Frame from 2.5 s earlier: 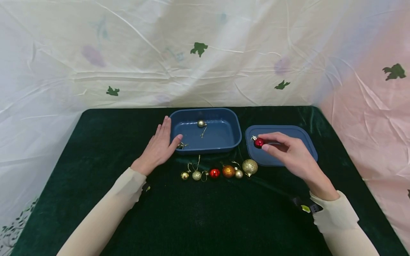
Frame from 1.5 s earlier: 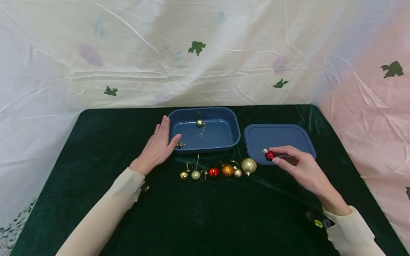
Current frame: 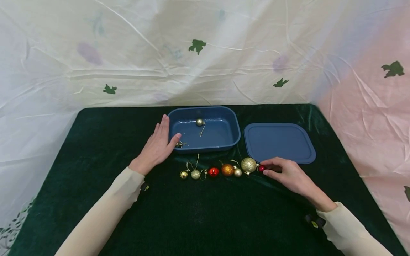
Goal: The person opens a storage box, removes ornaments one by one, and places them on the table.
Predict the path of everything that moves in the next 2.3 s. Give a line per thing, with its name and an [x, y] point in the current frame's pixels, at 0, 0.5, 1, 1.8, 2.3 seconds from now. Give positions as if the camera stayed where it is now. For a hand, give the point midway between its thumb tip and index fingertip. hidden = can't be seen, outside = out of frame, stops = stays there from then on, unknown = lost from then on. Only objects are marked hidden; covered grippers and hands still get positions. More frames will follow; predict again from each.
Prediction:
right hand: [263, 168] [263, 170] [265, 159] [239, 129] [216, 120]

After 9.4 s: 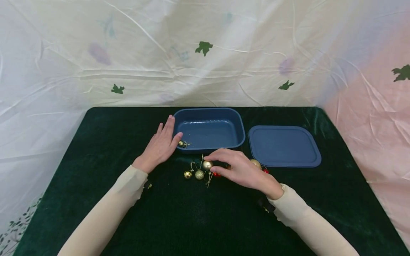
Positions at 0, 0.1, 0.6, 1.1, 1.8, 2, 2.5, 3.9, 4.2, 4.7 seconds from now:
small matte gold ball ornament: [207, 164] [206, 167] [204, 175] [203, 181] [203, 185] stops
right hand: [208, 165] [207, 167] [205, 176] [203, 182] [204, 187] [204, 188] [204, 188] [198, 137] [194, 134] [187, 133]

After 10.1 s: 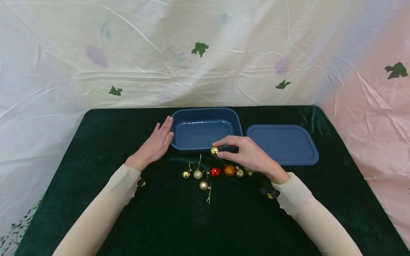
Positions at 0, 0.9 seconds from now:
small shiny gold ball ornament: [215, 151] [218, 162]
right hand: [216, 150] [220, 161]

